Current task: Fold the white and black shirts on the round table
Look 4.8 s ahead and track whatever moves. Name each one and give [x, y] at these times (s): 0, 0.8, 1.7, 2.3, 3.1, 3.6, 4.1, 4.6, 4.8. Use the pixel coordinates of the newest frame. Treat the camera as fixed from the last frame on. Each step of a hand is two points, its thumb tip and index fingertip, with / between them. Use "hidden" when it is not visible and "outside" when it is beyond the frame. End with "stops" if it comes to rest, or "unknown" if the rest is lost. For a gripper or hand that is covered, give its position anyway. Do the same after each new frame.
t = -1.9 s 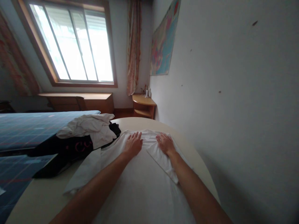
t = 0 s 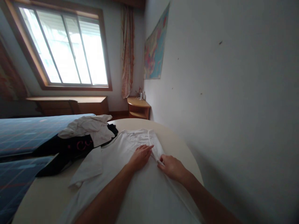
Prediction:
white T-shirt: [139, 175] [136, 176] [135, 175] [138, 171] [141, 167] [142, 163] [143, 162] [143, 164] [142, 161]
left hand: [151, 150]/[155, 146] [148, 148]/[149, 145] [142, 149]/[144, 145] [148, 144]/[150, 140] [124, 139]/[124, 140] [122, 127]/[125, 124] [140, 144]/[136, 138] [138, 149]/[134, 142] [136, 145]/[133, 138]
right hand: [159, 165]/[161, 162] [151, 173]/[149, 167] [146, 164]/[147, 152] [152, 156]/[152, 147] unknown

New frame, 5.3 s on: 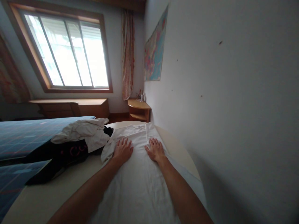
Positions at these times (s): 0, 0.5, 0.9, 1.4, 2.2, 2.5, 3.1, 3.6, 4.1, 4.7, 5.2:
white T-shirt: [139, 165] [137, 161] [137, 155] [140, 158] [139, 166] [138, 168] [138, 168] [139, 165] [138, 164] [136, 167] [135, 167]
left hand: [132, 147]/[131, 141] [132, 140]/[126, 134] [133, 136]/[128, 131] [144, 150]/[141, 143] [137, 161]/[139, 150] [136, 160]/[139, 149] [137, 160]/[140, 150] [142, 168]/[145, 156] [139, 159]/[144, 154] outside/[178, 214] outside/[178, 216]
right hand: [145, 146]/[150, 139] [146, 146]/[151, 139] [145, 141]/[150, 135] [147, 142]/[149, 137] [164, 153]/[165, 154] [161, 186]/[160, 174] [150, 207]/[146, 202] [150, 161]/[152, 152] [145, 153]/[147, 145] [155, 154]/[152, 150] [156, 154]/[154, 150]

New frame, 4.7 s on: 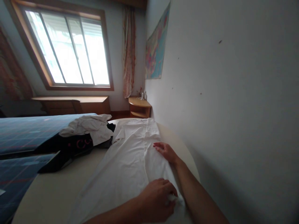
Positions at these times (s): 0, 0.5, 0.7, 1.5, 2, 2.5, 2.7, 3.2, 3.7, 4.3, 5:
white T-shirt: [138, 159] [137, 159] [137, 159] [137, 159] [137, 159] [138, 160] [139, 160] [140, 161] [142, 162] [144, 166] [141, 164]
left hand: [172, 206]/[177, 198] [176, 214]/[176, 199] [177, 210]/[176, 204] [183, 222]/[185, 213] [168, 220]/[175, 203] [167, 220]/[164, 215] outside outside/[174, 218] outside [165, 223]/[177, 209] [118, 152]/[117, 144]
right hand: [156, 148]/[153, 145] [157, 148]/[155, 145] [157, 148]/[155, 145] [159, 149]/[157, 146] [165, 151]/[167, 154] [166, 150]/[167, 151] [167, 153]/[168, 152] [158, 154]/[158, 147] [150, 154]/[151, 145] [155, 148]/[159, 148] [148, 145]/[153, 140]

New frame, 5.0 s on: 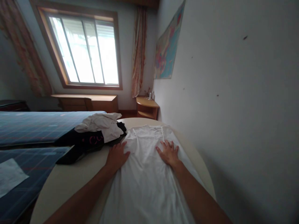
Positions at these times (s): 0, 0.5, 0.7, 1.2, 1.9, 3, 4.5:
white T-shirt: [149, 166] [153, 166] [154, 166] [155, 165] [157, 166] [157, 166] [154, 161]
left hand: [127, 151]/[126, 143] [115, 141]/[115, 137] [116, 141]/[117, 138] [115, 140]/[113, 135] [115, 126]/[114, 125] [140, 132]/[141, 131] [130, 153]/[131, 157]
right hand: [157, 147]/[162, 141] [161, 148]/[164, 142] [163, 148]/[166, 142] [161, 146]/[166, 142] [143, 161]/[144, 148] [152, 142]/[148, 143] [142, 136]/[142, 131]

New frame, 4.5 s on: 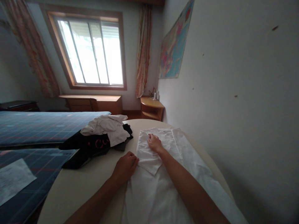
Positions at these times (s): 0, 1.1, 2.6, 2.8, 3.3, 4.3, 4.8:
white T-shirt: [164, 168] [161, 165] [164, 171] [164, 170] [162, 168] [176, 170] [174, 169]
left hand: [138, 159]/[138, 163] [133, 161]/[135, 157] [137, 160]/[139, 155] [137, 162]/[141, 162] [137, 167]/[137, 166] [164, 200]/[172, 181] [158, 198]/[168, 181]
right hand: [149, 140]/[149, 135] [144, 142]/[143, 142] [146, 151]/[145, 147] [144, 148]/[142, 146] [138, 147]/[140, 145] unknown

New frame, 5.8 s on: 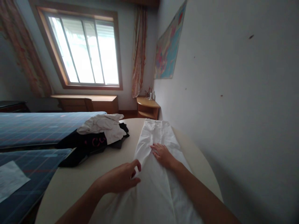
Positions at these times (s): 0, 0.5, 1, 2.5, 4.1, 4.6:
left hand: [137, 182]/[141, 173] [145, 187]/[157, 187] [157, 198]/[162, 198] [175, 219]/[173, 217] [165, 220]/[171, 187] [154, 184]/[158, 166]
right hand: [153, 152]/[150, 146] [157, 151]/[150, 145] [156, 146]/[155, 141] [158, 148]/[155, 143] [152, 140]/[153, 136] [151, 145]/[153, 139]

